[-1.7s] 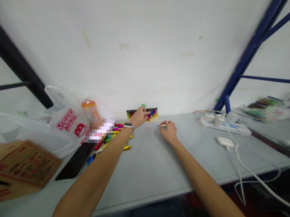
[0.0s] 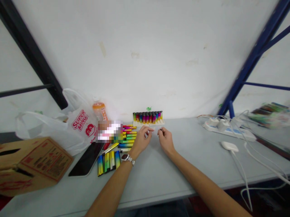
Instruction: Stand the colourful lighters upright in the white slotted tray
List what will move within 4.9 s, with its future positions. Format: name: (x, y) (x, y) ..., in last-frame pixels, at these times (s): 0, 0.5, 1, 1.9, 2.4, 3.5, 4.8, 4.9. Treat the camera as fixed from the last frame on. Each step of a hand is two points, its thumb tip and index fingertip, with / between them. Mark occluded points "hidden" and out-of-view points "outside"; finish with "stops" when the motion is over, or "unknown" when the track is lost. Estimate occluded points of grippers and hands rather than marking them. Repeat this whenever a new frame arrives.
pile of colourful lighters: (118, 146) (118, 146) (118, 146) (118, 146) (118, 146) (118, 146) (108, 147) (105, 150)
yellow gradient lighter: (162, 132) (162, 132) (155, 136) (148, 120) stops
left hand: (151, 132)/(154, 132) (153, 133)/(156, 133) (155, 131)/(154, 130) (148, 118)/(150, 118) (146, 125)/(149, 122) (143, 135)/(144, 136) (125, 156)/(120, 145) (125, 156)/(117, 144)
right hand: (159, 131)/(159, 135) (158, 131)/(160, 137) (156, 129)/(156, 132) (157, 129)/(157, 130) (154, 123)/(156, 123) (149, 119)/(149, 118) (121, 136)/(123, 131) (116, 134)/(118, 129)

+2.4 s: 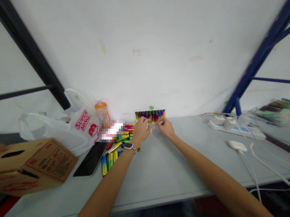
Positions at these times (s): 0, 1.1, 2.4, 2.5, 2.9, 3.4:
pile of colourful lighters: (119, 146) (119, 146) (123, 145) (121, 147) (125, 148) (142, 150)
left hand: (149, 125)/(152, 121) (147, 135)/(147, 135) (129, 157)/(123, 145) (129, 156)/(121, 144) (132, 151)/(119, 140) (148, 152)/(141, 140)
right hand: (157, 122)/(159, 123) (152, 118)/(152, 117) (125, 136)/(126, 131) (119, 134)/(121, 129) (119, 136)/(122, 134) (140, 136)/(140, 136)

